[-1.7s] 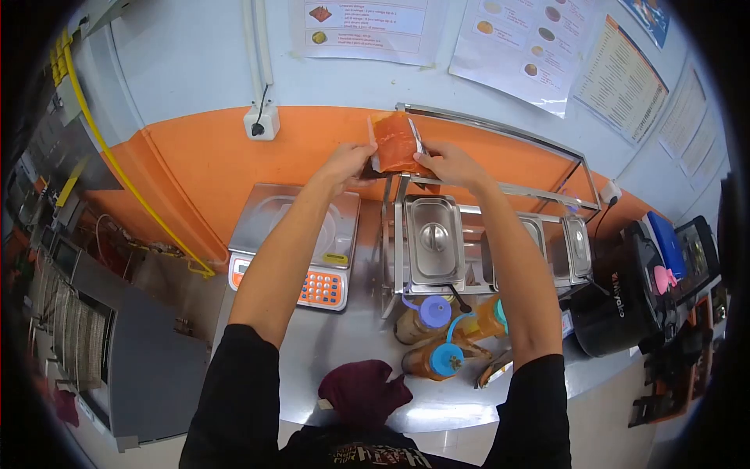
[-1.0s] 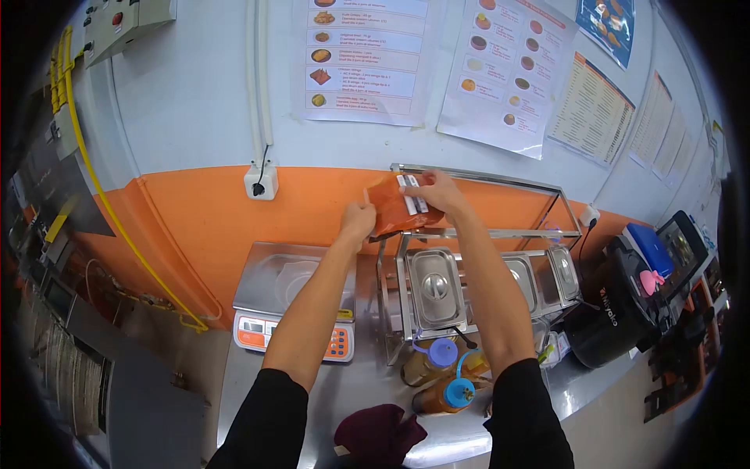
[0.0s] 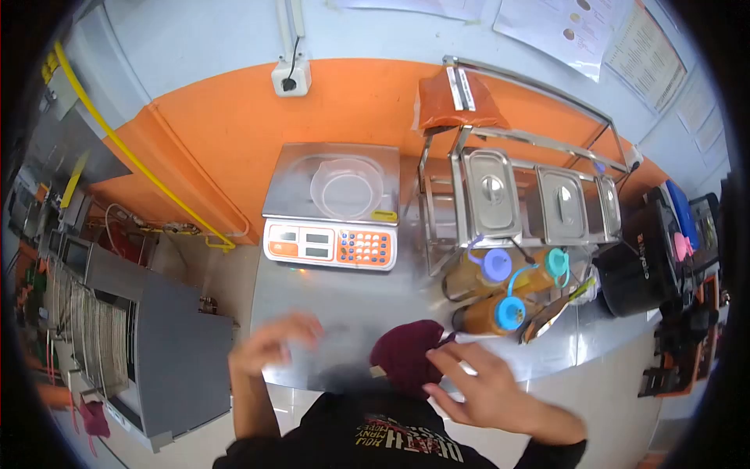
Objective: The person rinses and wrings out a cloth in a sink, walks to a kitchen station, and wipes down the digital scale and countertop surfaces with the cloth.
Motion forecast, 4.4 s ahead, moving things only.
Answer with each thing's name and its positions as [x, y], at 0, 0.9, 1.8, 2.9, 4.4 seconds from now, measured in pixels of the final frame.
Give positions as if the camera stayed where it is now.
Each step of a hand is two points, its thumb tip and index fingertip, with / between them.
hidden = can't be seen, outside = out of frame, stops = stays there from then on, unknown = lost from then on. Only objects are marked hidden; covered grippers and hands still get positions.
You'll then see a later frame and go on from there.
maroon cloth: [410, 355] [383, 306] [341, 288] [358, 287] [350, 277]
digital scale: [333, 208] [333, 208] [333, 208] [337, 209] [350, 211]
left hand: [291, 361]/[315, 345] [171, 447]/[197, 449] [172, 424]/[195, 435] [270, 235]/[287, 239] [271, 229]/[292, 234]
right hand: [430, 389]/[434, 355] [339, 291]/[360, 273] [284, 276]/[297, 255] [327, 277]/[337, 259] [335, 264]/[345, 241]

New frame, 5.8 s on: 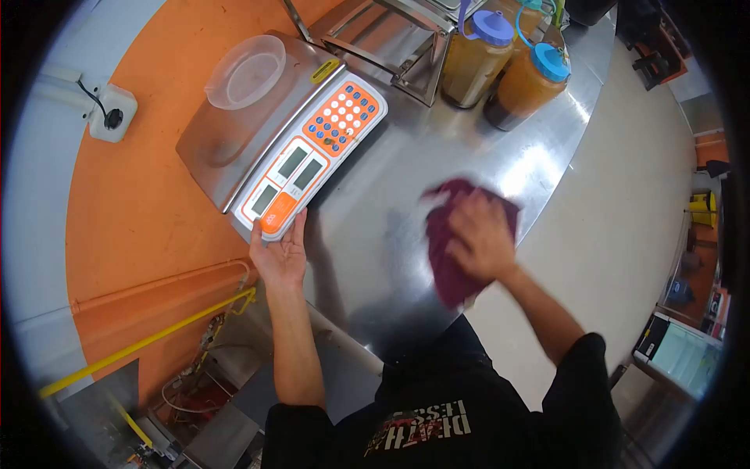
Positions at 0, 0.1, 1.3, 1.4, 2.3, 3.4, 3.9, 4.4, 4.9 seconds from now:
maroon cloth: [466, 240] [480, 202] [377, 190] [353, 221] [334, 125] [374, 122] [356, 162] [359, 156] [362, 153]
left hand: [256, 220]/[277, 206] [254, 220]/[275, 206] [346, 379]/[349, 378] [357, 385]/[358, 382] [248, 217]/[260, 203] stops
right hand: [450, 247]/[449, 216] [445, 212]/[453, 179] [347, 209]/[343, 171] [323, 261]/[310, 222] [335, 150]/[333, 145] [364, 146]/[371, 143] [334, 195]/[330, 184] [339, 181]/[342, 178] [344, 179]/[349, 170]

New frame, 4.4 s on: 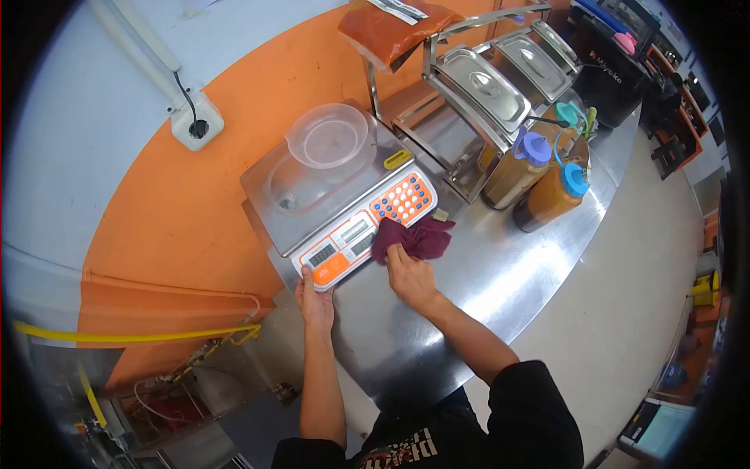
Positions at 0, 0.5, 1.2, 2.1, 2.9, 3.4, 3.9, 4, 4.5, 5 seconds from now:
maroon cloth: [411, 239] [414, 237] [393, 237] [344, 262] [410, 211] [396, 202] [403, 232] [430, 228] [432, 237] [493, 270]
left hand: [302, 267]/[313, 260] [301, 269]/[312, 261] [303, 269]/[313, 261] [303, 274]/[312, 267] [303, 272]/[312, 264] [303, 274]/[313, 265] [276, 321]/[284, 304] [272, 346]/[275, 329] [329, 335]/[325, 320] [306, 282]/[323, 272]
right hand: [390, 256]/[394, 254] [395, 256]/[401, 250] [358, 265]/[363, 248] [344, 287]/[342, 275] [384, 230]/[398, 221] [377, 212]/[389, 215] [408, 231]/[413, 227] [441, 215]/[446, 203] [445, 226]/[441, 195] [513, 266]/[527, 244]

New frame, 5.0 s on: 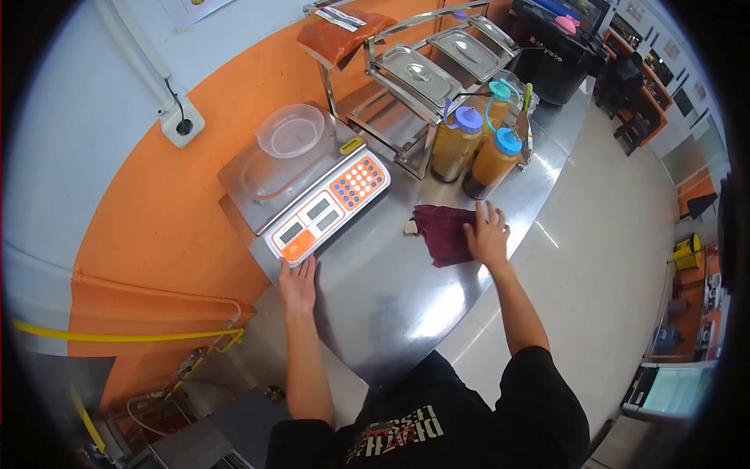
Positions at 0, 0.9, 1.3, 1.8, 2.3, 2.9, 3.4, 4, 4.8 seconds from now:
maroon cloth: [448, 232] [482, 238] [518, 199] [521, 197] [537, 170] [537, 147] [562, 125] [566, 122] [575, 114]
digital scale: [305, 185] [340, 170] stops
silver foil pouch with green top: [526, 123] [526, 123] [526, 123] [526, 123] [541, 142] [536, 161] [523, 127] [515, 132] [514, 136]
left hand: [279, 257]/[294, 249] [453, 240]/[431, 215] [506, 176]/[477, 161] [541, 154]/[523, 146] [535, 168]/[535, 173] [530, 186]/[530, 193] [521, 145]/[522, 154] [515, 143]/[504, 146] [537, 100]/[524, 97]
right hand: [465, 226]/[476, 205] [460, 255]/[469, 233] [502, 205]/[507, 184] [530, 214]/[525, 193] [518, 167]/[511, 147] [531, 154]/[532, 138] [556, 121]/[557, 113] [563, 120]/[562, 113] [570, 102]/[569, 99]

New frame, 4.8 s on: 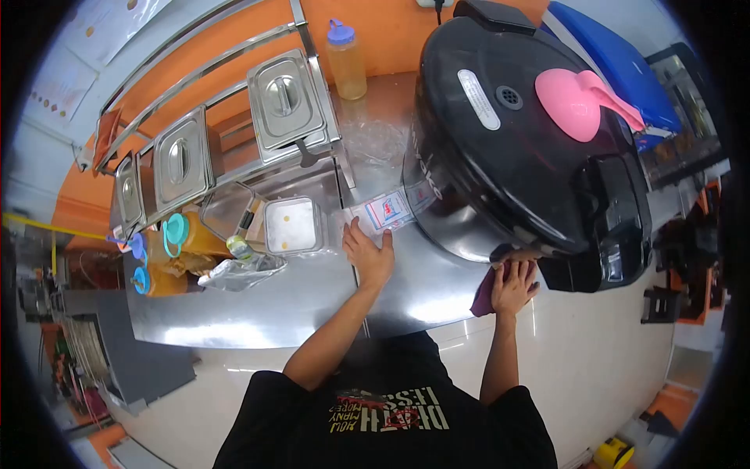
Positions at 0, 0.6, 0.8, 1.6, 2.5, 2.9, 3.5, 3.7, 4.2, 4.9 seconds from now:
maroon cloth: [495, 288] [500, 287] [500, 288] [395, 263] [386, 258] [395, 246] [397, 98] [384, 102] [390, 269] [490, 287]
pack of small plastic bags with red and blue label: [387, 211] [383, 212] [384, 211] [283, 235] [284, 229] stops
crumpled clear plastic wrap: [375, 144] [375, 144] [375, 144] [375, 144] [375, 144] [380, 139] [304, 357] [298, 365] [310, 374] [381, 219]
squeeze bottle with purple cap: [346, 62] [346, 62] [346, 62] [346, 62] [346, 62] [346, 62] [346, 62] [346, 62] [346, 62] [364, 137]
left hand: [387, 234]/[350, 219] [365, 226]/[343, 223] [370, 223]/[340, 221] [272, 262]/[271, 251] [389, 242]/[385, 218] [385, 168]/[381, 149] [295, 370]/[288, 363] [295, 372]/[286, 363] [299, 376]/[300, 370] [379, 195]/[364, 154]
right hand: [502, 265]/[518, 257] [508, 260]/[516, 257] [509, 260]/[518, 255] [367, 271]/[376, 237] [374, 277]/[368, 252] [360, 238]/[368, 209] [391, 82]/[406, 69] [370, 103]/[368, 85] [369, 270]/[373, 239] [473, 297]/[477, 282]

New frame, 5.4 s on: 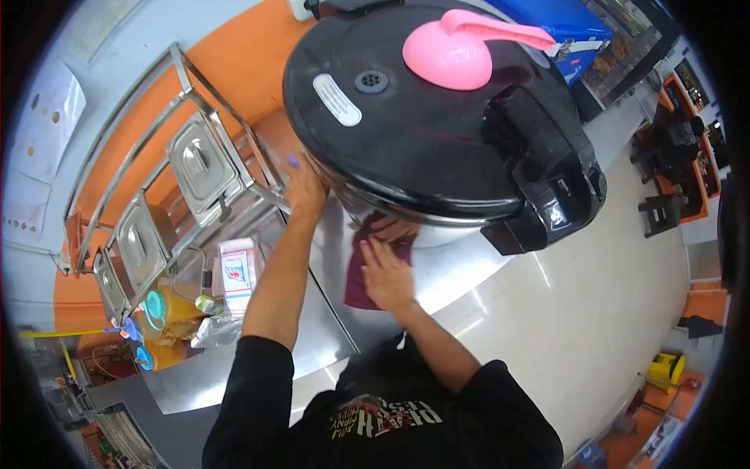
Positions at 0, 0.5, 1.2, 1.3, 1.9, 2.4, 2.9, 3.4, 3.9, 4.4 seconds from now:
maroon cloth: [377, 267] [468, 259] [449, 270] [449, 270] [515, 218] [534, 189] [506, 159] [501, 178] [471, 141] [502, 175]
crumpled clear plastic wrap: hidden hidden [260, 128] [265, 133] [392, 216] [494, 288] [454, 261] [445, 215] [460, 229] [526, 182]
left hand: [318, 179]/[297, 155] [313, 145]/[303, 140] [265, 108]/[254, 102] [272, 114]/[261, 109] [237, 85]/[235, 74] [494, 267]/[468, 264] [443, 242]/[424, 240] [452, 207]/[407, 210] [463, 221]/[447, 215] [526, 177]/[519, 166]
right hand: [366, 269]/[367, 243] [465, 249]/[474, 232] [443, 268]/[450, 247] [442, 267]/[451, 246] [500, 212]/[504, 191] [535, 186]/[535, 170] [497, 168]/[498, 146] [505, 177]/[500, 160] [458, 149]/[452, 128] [506, 214]/[499, 207]

